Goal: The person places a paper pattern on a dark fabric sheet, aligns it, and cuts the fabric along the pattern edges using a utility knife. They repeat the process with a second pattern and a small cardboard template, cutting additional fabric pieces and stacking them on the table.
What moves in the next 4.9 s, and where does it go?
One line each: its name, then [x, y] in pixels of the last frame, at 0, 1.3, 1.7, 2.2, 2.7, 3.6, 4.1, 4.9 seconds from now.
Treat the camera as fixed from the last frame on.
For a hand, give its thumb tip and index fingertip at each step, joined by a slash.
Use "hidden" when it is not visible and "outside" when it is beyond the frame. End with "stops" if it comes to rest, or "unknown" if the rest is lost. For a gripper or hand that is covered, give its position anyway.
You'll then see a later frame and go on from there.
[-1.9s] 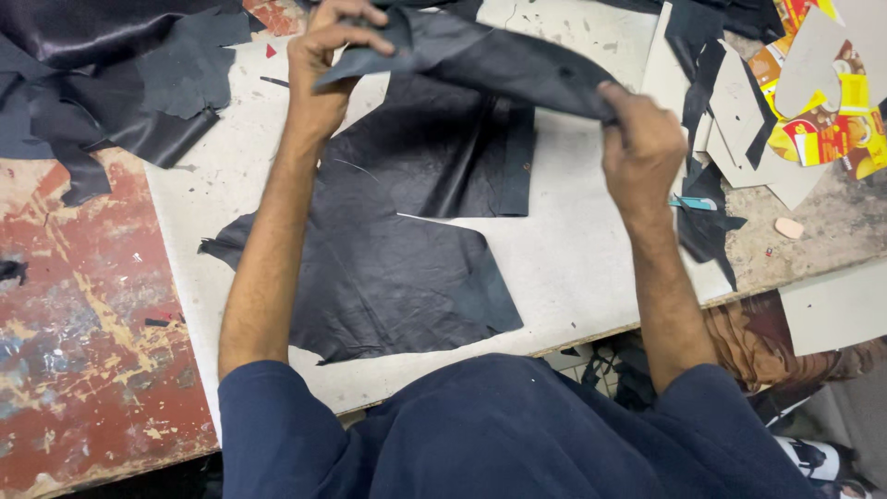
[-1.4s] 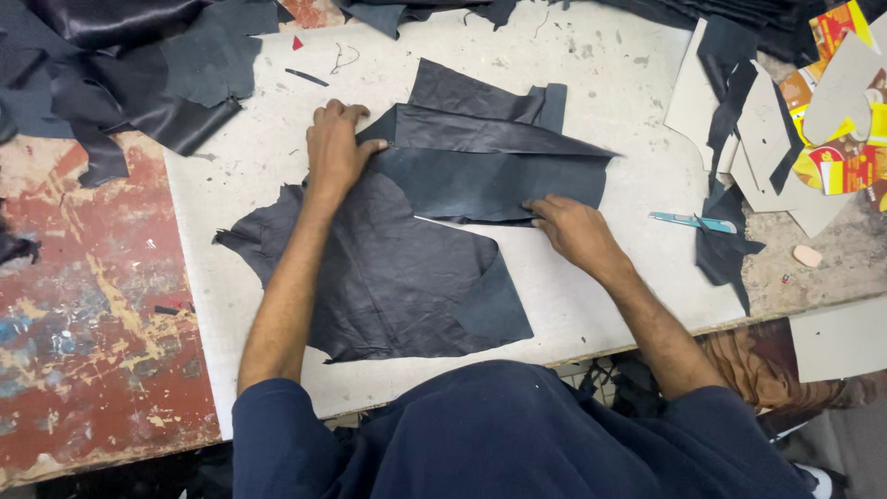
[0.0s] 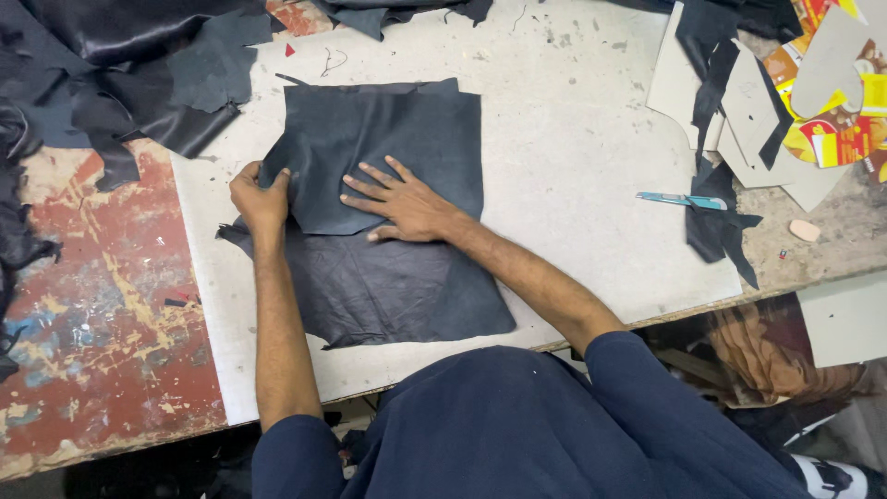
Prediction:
small blue-grey leather panel: hidden [464, 148] [838, 219] outside outside stops
left hand: [288, 166]/[274, 161] [414, 132]/[399, 125] [757, 282]/[798, 254] outside outside outside/[623, 477] outside/[573, 469] [685, 481]/[712, 463]
right hand: [370, 244]/[346, 199] [605, 273]/[599, 258] [777, 272]/[770, 245] outside [657, 199]/[654, 183] [492, 277]/[479, 269] [471, 275]/[460, 266] [562, 267]/[555, 254]

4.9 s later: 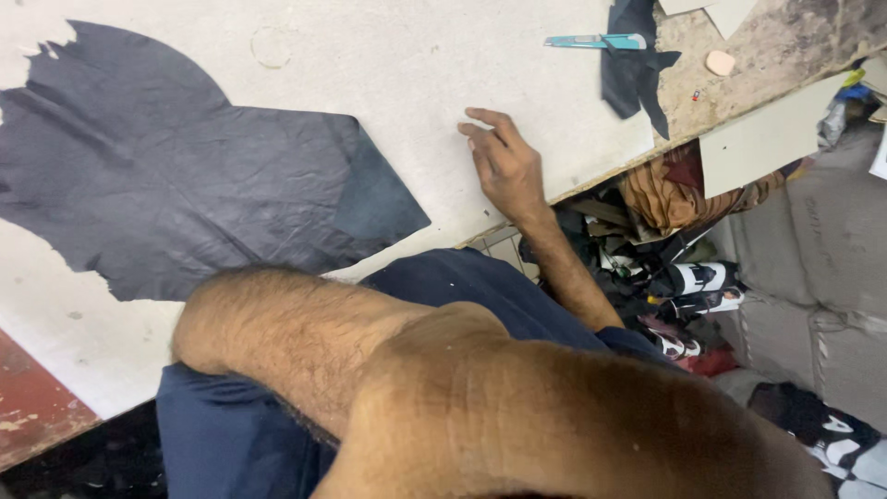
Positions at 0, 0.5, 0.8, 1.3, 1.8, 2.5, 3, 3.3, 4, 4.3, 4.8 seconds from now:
left hand: [634, 457]/[663, 423] outside/[783, 489] [780, 476]/[811, 449] outside outside outside outside outside outside outside outside
right hand: [475, 142]/[465, 128] [458, 142]/[452, 130] [452, 142]/[444, 130] [556, 144]/[551, 128] [671, 86]/[670, 70] [622, 71]/[615, 51] [601, 82]/[593, 64] [607, 81]/[601, 65] [604, 41]/outside [618, 16]/outside [620, 15]/outside

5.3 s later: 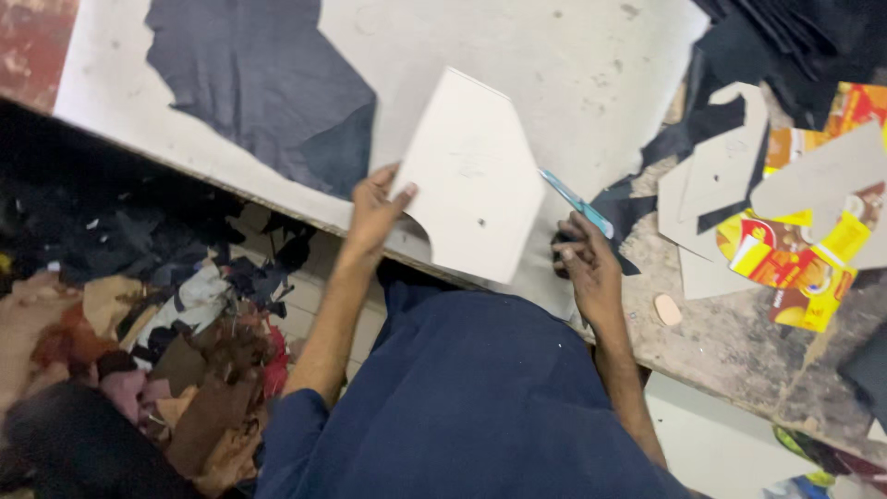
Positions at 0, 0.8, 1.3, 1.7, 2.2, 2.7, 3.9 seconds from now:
white cardboard pattern with handwriting: [468, 173] [501, 63] [388, 100] [368, 136] [370, 139] [374, 144] [384, 143]
left hand: [415, 181]/[411, 156] [440, 235]/[458, 183] [319, 123]/[326, 102] [318, 143]/[307, 105] [318, 141]/[311, 98] [322, 145]/[316, 103] [334, 145]/[334, 108]
right hand: [564, 247]/[574, 216] [489, 169]/[485, 158] [390, 169]/[406, 158] [427, 184]/[439, 161] [427, 196]/[442, 171] stops

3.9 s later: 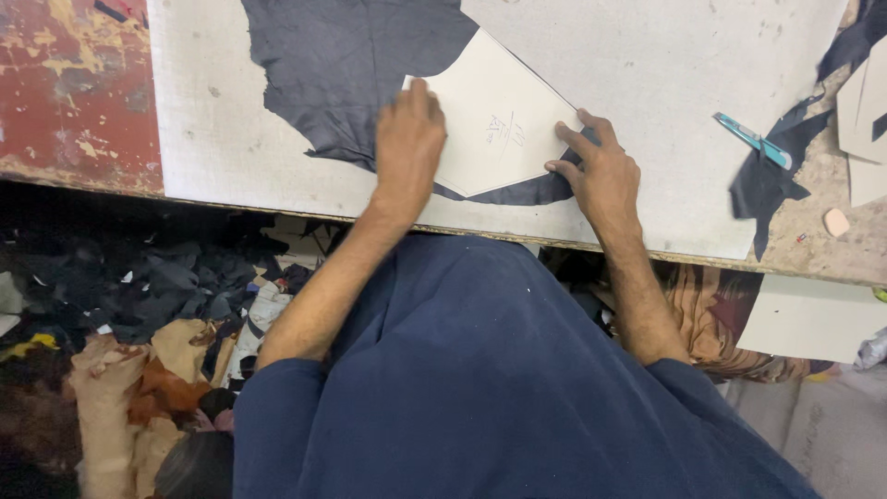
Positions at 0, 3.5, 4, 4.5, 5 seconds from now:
white cardboard pattern with handwriting: [488, 118] [461, 145] stops
turquoise utility knife: [754, 141] [583, 234] [415, 70] [420, 71] hidden
left hand: [427, 134]/[424, 92] [451, 95]/[435, 64] [416, 153]/[429, 86] [424, 167]/[414, 84] [416, 152]/[414, 76]
right hand: [548, 170]/[560, 130] [612, 217]/[582, 215] [411, 52]/[397, 36] [440, 48]/[417, 44] unknown

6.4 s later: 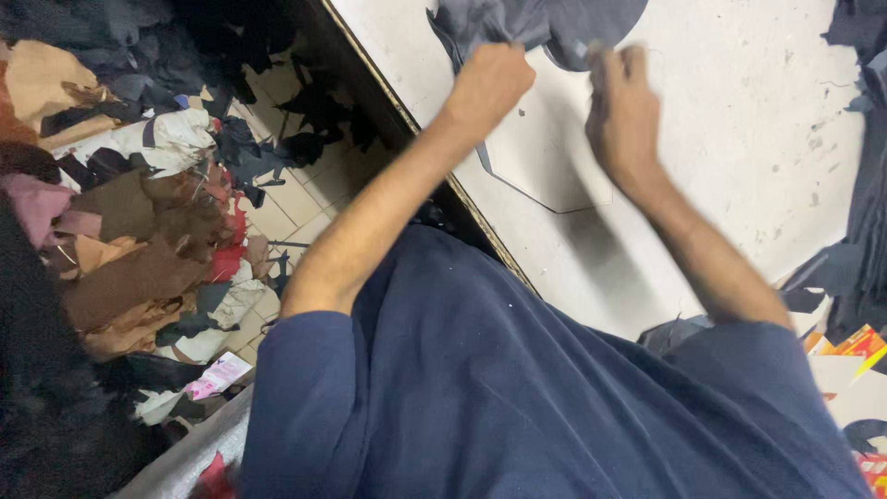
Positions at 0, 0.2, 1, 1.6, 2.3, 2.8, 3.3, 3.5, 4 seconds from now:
ragged dark leather hide: [534, 22] [575, 32] [574, 66] [578, 64] [663, 3] [693, 80] stops
white cardboard pattern with handwriting: [547, 139] [547, 139] [547, 139] [547, 139] [578, 180] outside outside stops
turquoise utility knife: [596, 67] [499, 125] [490, 104] [540, 224] [593, 224] outside [662, 379] [667, 372] [667, 372]
black leather panel with curved notch: hidden hidden hidden hidden hidden [591, 174] [873, 465] [788, 370] [721, 282]
left hand: [513, 76]/[509, 78] [488, 66]/[507, 64] [517, 60]/[512, 66] [494, 44]/[515, 41] [475, 72]/[484, 54] [492, 78]/[488, 66] [687, 261]/[699, 251] [644, 216]/[659, 200] [586, 168]/[593, 144]
right hand: [593, 97]/[579, 67] [499, 140]/[501, 112] [484, 109]/[482, 84] [547, 221]/[545, 198] [570, 237]/[595, 234] outside [646, 373]/[665, 376] [712, 352]/[733, 347] [808, 243]/[829, 241]

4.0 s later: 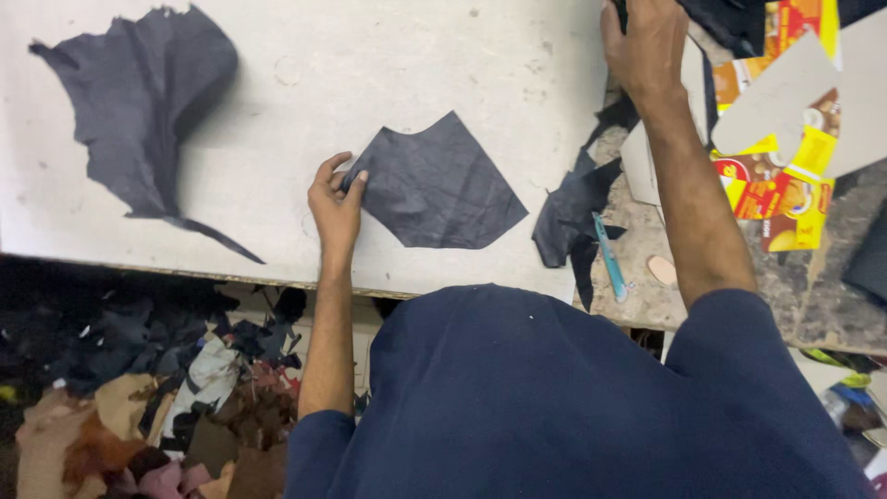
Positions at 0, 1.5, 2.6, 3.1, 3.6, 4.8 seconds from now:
black leather panel with curved notch: [437, 187] [400, 178] [397, 139] [397, 139] [397, 139] [408, 178]
irregular dark leather scrap: hidden [472, 163] [432, 228] [426, 202] [436, 209] [489, 167]
left hand: [362, 173]/[350, 152] [371, 174]/[366, 168] [416, 249]/[419, 242] [378, 181]/[369, 182] [403, 169]/[360, 148] [377, 220]/[352, 190]
right hand: [592, 25]/[598, 7] [471, 232]/[458, 197] [505, 223]/[499, 221] [486, 189]/[481, 161] [488, 228]/[502, 211] [428, 277]/[420, 210]

